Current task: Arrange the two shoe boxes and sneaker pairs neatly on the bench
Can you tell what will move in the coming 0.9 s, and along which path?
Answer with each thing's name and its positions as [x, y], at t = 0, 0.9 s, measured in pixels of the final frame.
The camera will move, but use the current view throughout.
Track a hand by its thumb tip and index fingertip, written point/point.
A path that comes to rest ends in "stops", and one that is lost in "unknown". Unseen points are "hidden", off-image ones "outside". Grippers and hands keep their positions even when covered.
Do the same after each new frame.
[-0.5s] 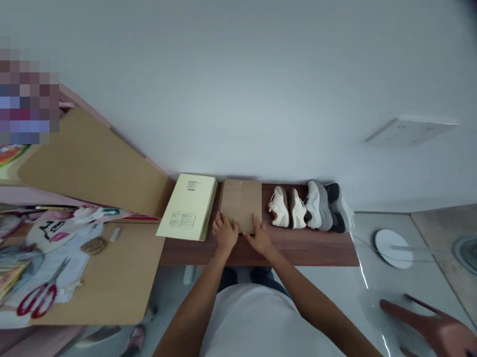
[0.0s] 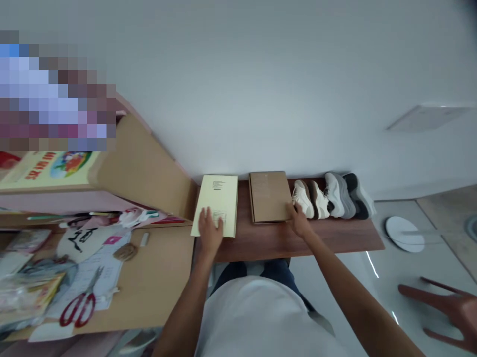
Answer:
left hand: [220, 218]/[209, 207] [201, 223]/[199, 220]
right hand: [287, 221]/[288, 203] [234, 224]/[242, 216]

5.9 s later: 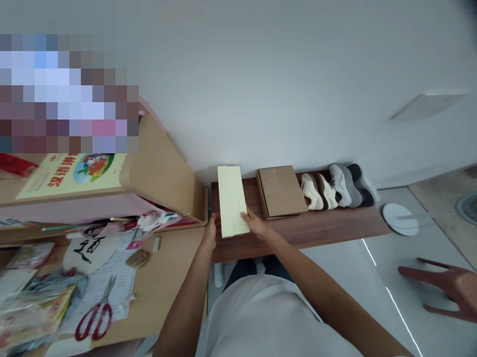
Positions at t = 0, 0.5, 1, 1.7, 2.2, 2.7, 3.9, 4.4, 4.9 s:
left hand: [214, 213]/[224, 214] [224, 218]/[228, 219] [216, 223]/[215, 221] [217, 221]/[214, 217] [219, 221]/[215, 217] [219, 218]/[212, 215] [270, 197]/[256, 195] [270, 196]/[267, 197] [265, 200]/[259, 196]
right hand: [239, 212]/[239, 203] [254, 211]/[254, 201] unknown

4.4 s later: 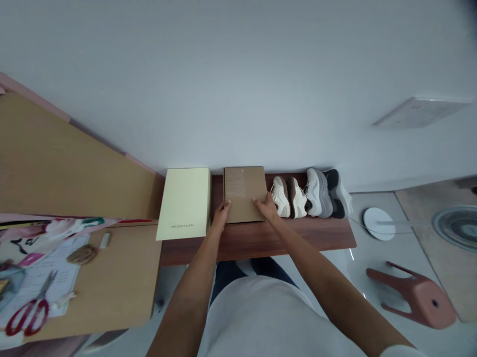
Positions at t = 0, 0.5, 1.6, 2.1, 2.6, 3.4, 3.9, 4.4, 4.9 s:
brown cardboard shoe box: [245, 194] [243, 195] [232, 200] [232, 200] [244, 198] [239, 199] [235, 199] stops
left hand: [230, 202]/[230, 201] [219, 208]/[217, 201] [226, 217]/[222, 208] [225, 217]/[222, 208] [227, 220]/[227, 220] [226, 219]/[220, 219] [223, 219]/[217, 217] [221, 217]/[215, 214] [223, 216]/[212, 211]
right hand: [254, 202]/[262, 192] [253, 204]/[260, 193] [247, 211]/[236, 209] [237, 219]/[242, 202] [259, 217]/[264, 200] [261, 213]/[261, 204] [255, 214]/[254, 206] [251, 214]/[252, 207] [259, 212]/[261, 204]

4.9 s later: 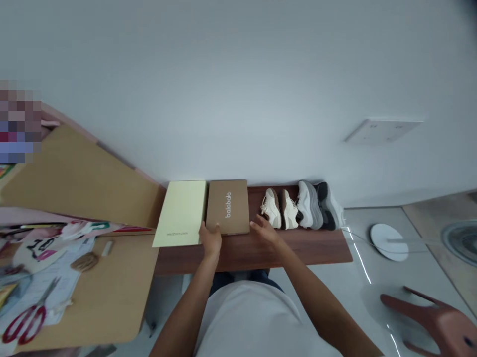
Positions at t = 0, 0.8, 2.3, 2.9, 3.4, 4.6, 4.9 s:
small cream sneaker: [271, 208] [271, 207] [263, 201] [263, 205] stops
small cream sneaker: [288, 209] [288, 209] [278, 201] [279, 205] stops
left hand: [217, 224]/[207, 219] [273, 228]/[271, 223] [268, 220]/[270, 219] [297, 222]/[297, 211] [307, 226]/[302, 221] [320, 225]/[319, 221] [323, 225]/[320, 222]
right hand: [251, 221]/[254, 214] [291, 230]/[291, 225] [280, 221]/[275, 217] [313, 213]/[311, 206] [338, 228]/[339, 223] [334, 226]/[333, 222] [335, 225]/[332, 222]

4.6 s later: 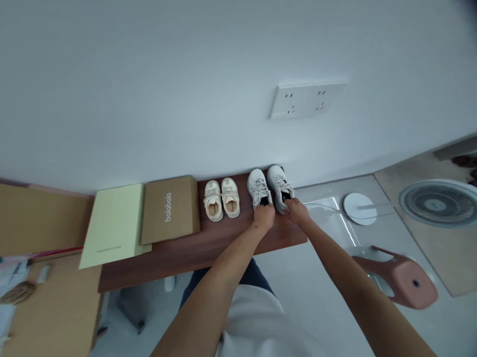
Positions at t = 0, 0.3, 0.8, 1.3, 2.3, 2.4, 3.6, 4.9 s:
pale yellow shoe box: [115, 224] [115, 224] [115, 224] [115, 224] [98, 239] [103, 238] [114, 226] [114, 226]
brown cardboard shoe box: [171, 209] [171, 209] [171, 209] [171, 209] [171, 209] [171, 209] [156, 221] [174, 213]
small cream sneaker: [230, 197] [230, 197] [230, 197] [230, 197] [230, 197] [230, 197] [230, 197] [240, 198]
left hand: [269, 215]/[270, 210] [272, 214]/[271, 211] [230, 225]/[236, 220] [104, 286]/[117, 286] [59, 277]/[65, 256] [84, 278]/[80, 255] [160, 259]/[145, 241] unknown
right hand: [286, 212]/[285, 209] [287, 212]/[284, 208] [257, 217]/[253, 205] [195, 262]/[191, 256] [110, 251]/[110, 255] [116, 250]/[103, 265] [179, 230]/[171, 238] [245, 209]/[246, 207]

